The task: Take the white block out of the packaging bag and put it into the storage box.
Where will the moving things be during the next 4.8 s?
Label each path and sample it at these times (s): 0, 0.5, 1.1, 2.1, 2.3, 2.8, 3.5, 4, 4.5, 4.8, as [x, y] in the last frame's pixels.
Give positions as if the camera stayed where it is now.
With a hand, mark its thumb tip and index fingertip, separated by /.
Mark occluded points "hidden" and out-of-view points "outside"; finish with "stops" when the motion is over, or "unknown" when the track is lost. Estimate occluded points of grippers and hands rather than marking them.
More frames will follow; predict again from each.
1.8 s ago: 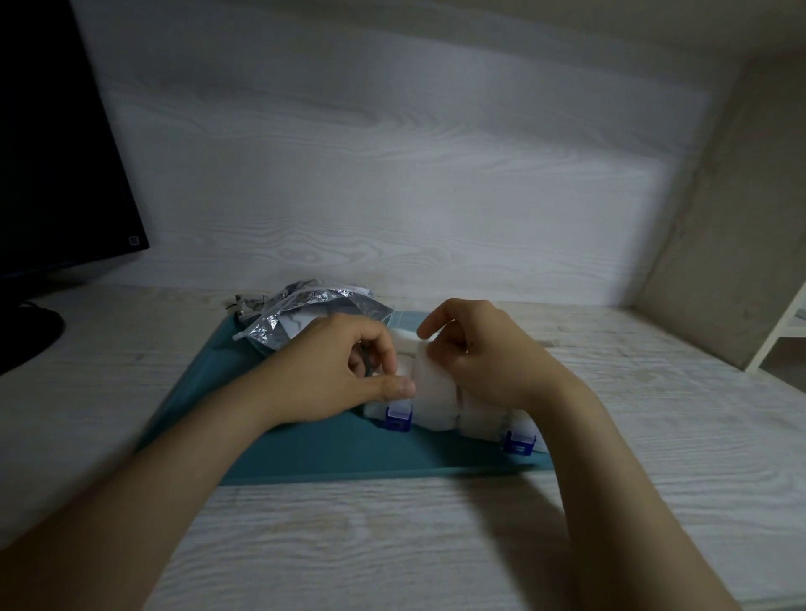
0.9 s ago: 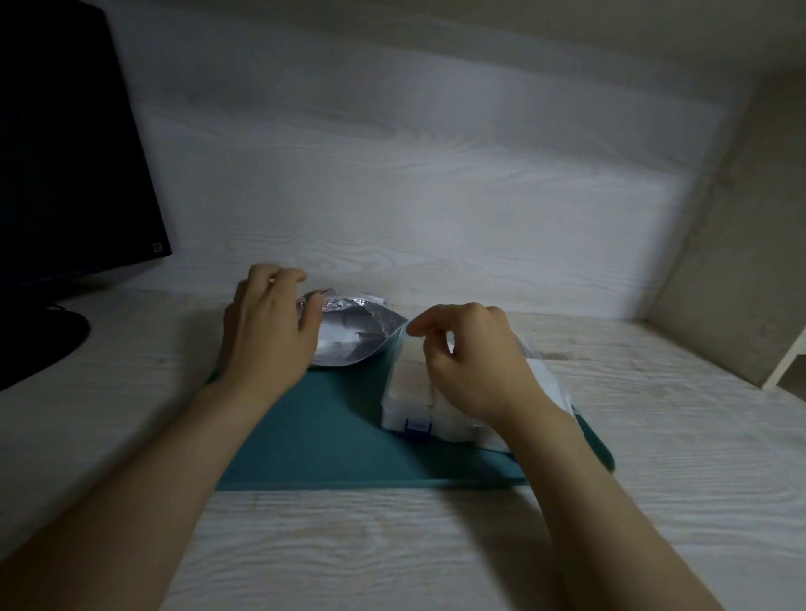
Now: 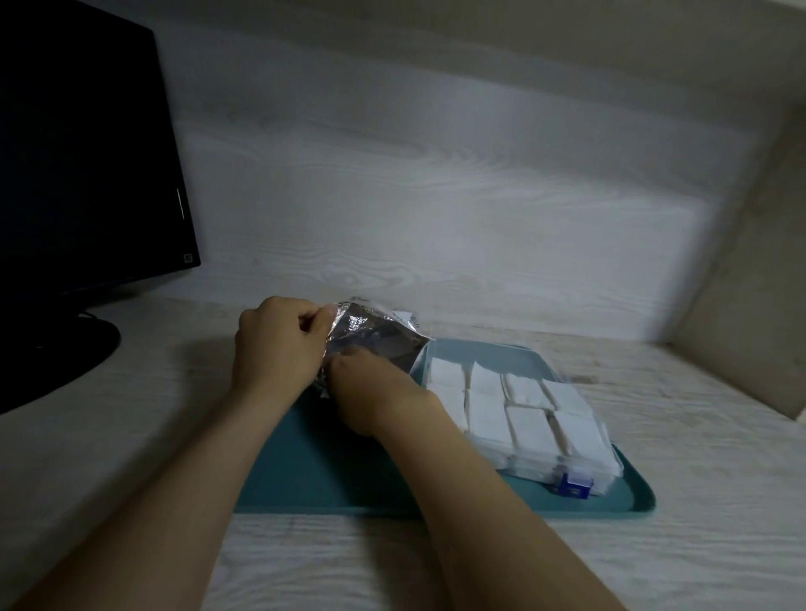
silver foil packaging bag: [368, 334] [369, 334] [347, 342] [395, 357] stops
white block of pads: hidden hidden [380, 318] [404, 334] [397, 340] [403, 337] [406, 349] [472, 373] [473, 369] [456, 355]
white block of pads: hidden hidden hidden hidden hidden hidden [454, 312] [540, 407] [528, 419] hidden
left hand: [330, 302]/[314, 333] [332, 306]/[311, 340] [332, 301]/[317, 337] [388, 284]/[438, 316] [385, 292]/[433, 322] [399, 300]/[435, 323] [401, 304]/[424, 329] [494, 378]/[490, 383] [500, 372]/[495, 373] [449, 316]/[490, 342]
right hand: [344, 389]/[333, 366] [357, 381]/[340, 362] [406, 326]/[383, 296] [420, 339]/[420, 298] [385, 380]/[396, 309] [388, 365]/[414, 317] [477, 315]/[469, 284] [550, 381]/[544, 373] [534, 409]/[523, 421] [454, 409]/[476, 305]

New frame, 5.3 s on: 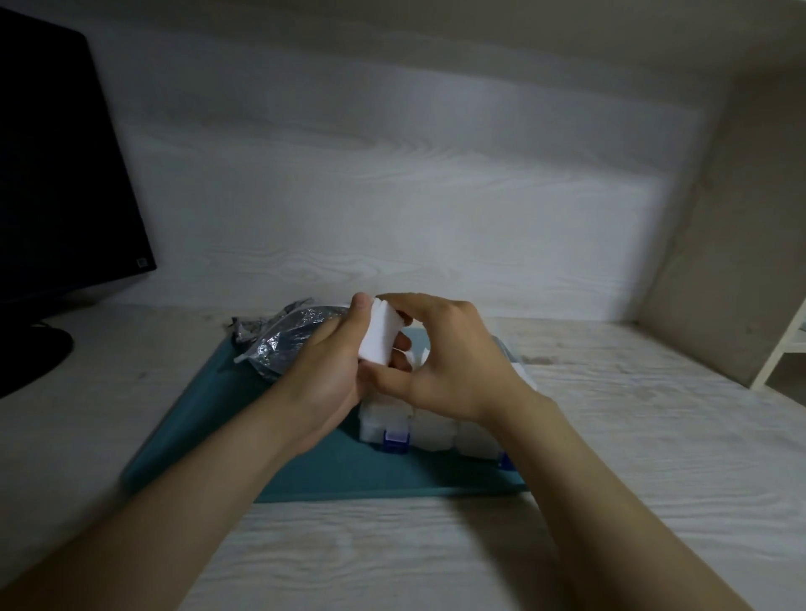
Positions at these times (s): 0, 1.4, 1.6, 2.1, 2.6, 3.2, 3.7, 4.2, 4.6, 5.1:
silver foil packaging bag: [290, 338] [290, 338] [290, 338] [301, 332] [271, 332] [288, 321] [294, 325] [299, 326] [276, 330] [313, 339]
white block of pads: [380, 331] [433, 397] [435, 402] hidden hidden [447, 400] [447, 400] hidden hidden hidden
white block of pads: hidden hidden hidden hidden hidden hidden hidden hidden [297, 347] [351, 305]
left hand: [361, 294]/[408, 318] [418, 378]/[418, 377] [382, 345]/[389, 353] [272, 313]/[282, 316] [256, 318]/[264, 345] [272, 321]/[273, 333] [252, 330]/[263, 345] [253, 325]/[267, 344] [243, 327]/[258, 343] [288, 300]/[303, 287]
right hand: [370, 365]/[377, 323] [437, 346]/[425, 352] [424, 360]/[424, 369] [322, 371]/[333, 369] [319, 362]/[305, 367] [305, 374]/[303, 358] [317, 366]/[301, 358] [312, 375]/[303, 366] [309, 347]/[290, 358] [336, 313]/[352, 288]

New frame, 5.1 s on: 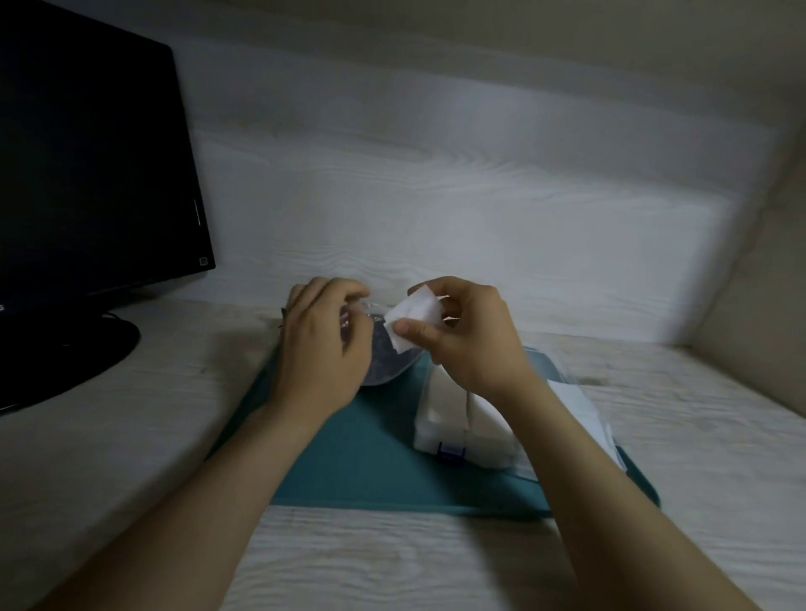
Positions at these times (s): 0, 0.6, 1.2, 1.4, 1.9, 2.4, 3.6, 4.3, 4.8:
silver foil packaging bag: [380, 349] [341, 327] stops
white block of pads: [412, 316] [417, 323] [421, 320] [420, 319] [427, 320] [425, 322] [422, 327] [429, 332] [440, 330]
left hand: [353, 308]/[366, 295] [399, 339]/[419, 330] [407, 336]/[422, 325] [404, 333]/[423, 328] [407, 332]/[429, 334] [410, 332]/[429, 336] [412, 321]/[433, 343] [412, 316]/[445, 332] [411, 314]/[432, 341]
right hand: [398, 323]/[412, 299] [445, 318]/[445, 315] [451, 332]/[447, 333] [456, 333]/[448, 336] [443, 342]/[437, 346] [441, 332]/[442, 341] [432, 320]/[443, 302] [396, 359]/[432, 324] [473, 316]/[458, 300]

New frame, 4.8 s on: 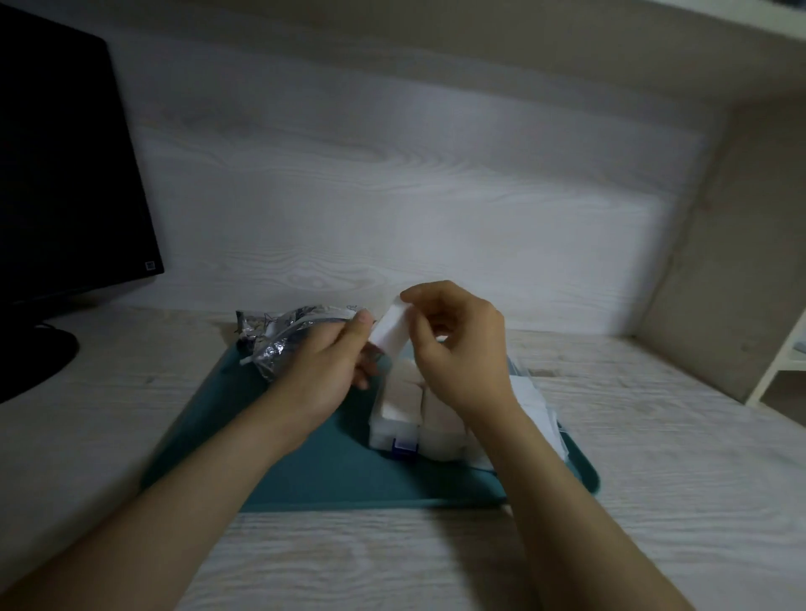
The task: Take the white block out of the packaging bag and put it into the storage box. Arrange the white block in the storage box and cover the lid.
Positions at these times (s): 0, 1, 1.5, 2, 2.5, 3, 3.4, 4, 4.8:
clear lidded storage box with blue latches: [460, 416] [460, 416] [471, 414] [472, 410] [471, 406] [473, 408] stops
white block of pads: [392, 328] [531, 425] [527, 420] [527, 420] [527, 420] hidden hidden hidden hidden
left hand: [364, 313]/[386, 339] [461, 423]/[458, 396] [469, 449]/[425, 352] [469, 440]/[438, 364] [444, 409]/[381, 315] [460, 424]/[387, 328] [450, 394]/[411, 338] [403, 395]/[420, 368] [435, 450]/[426, 406]
right hand: [424, 313]/[408, 298] [530, 409]/[518, 398] [544, 375]/[546, 386] [538, 376]/[533, 356] [560, 380]/[547, 333] [519, 446]/[541, 370] [516, 433]/[523, 395] [527, 424]/[516, 399] [493, 460]/[500, 390]

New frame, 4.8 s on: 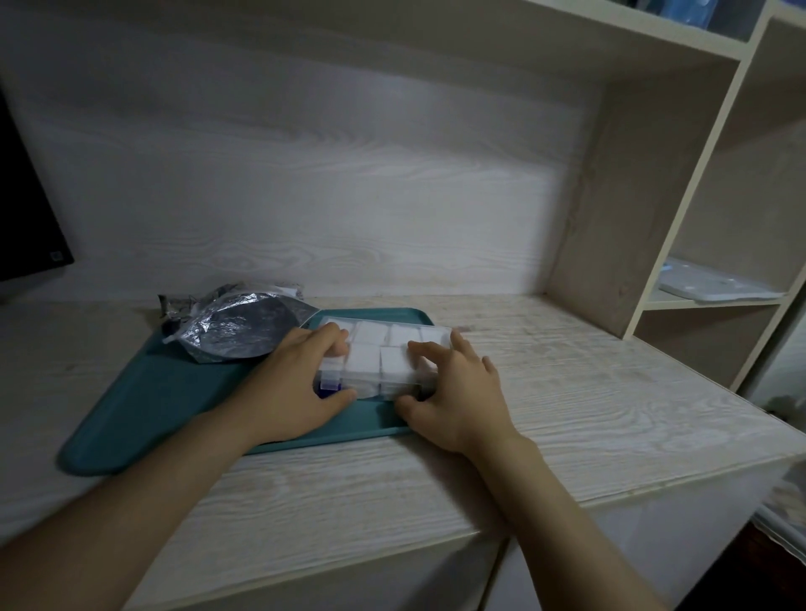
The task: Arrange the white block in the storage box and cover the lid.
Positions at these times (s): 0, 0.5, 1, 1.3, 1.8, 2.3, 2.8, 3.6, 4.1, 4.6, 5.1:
silver foil packaging bag: [237, 321] [237, 321] [237, 321] [237, 321] [240, 312] [238, 288] [255, 260] [284, 286] [275, 264] [278, 279] [278, 287]
clear lidded storage box with blue latches: [383, 359] [385, 360] [386, 358] [380, 350] [356, 335] [343, 324] stops
left hand: [352, 398]/[341, 361] [344, 390]/[345, 361] [359, 386]/[349, 352] [345, 345]/[334, 349] [205, 352]/[207, 309] [194, 284]/[202, 280] [248, 279]/[248, 262] [237, 325]/[249, 292] [230, 274]/[240, 275] [214, 269]/[211, 290] [192, 270]/[200, 291]
right hand: [401, 399]/[410, 342] [415, 371]/[413, 337] [413, 369]/[411, 340] [421, 356]/[410, 344] [383, 338]/[390, 336] [326, 322]/[326, 278] [292, 307]/[279, 284] [347, 283]/[333, 271] [355, 290]/[373, 238] [353, 264]/[345, 268] [364, 282]/[350, 300]

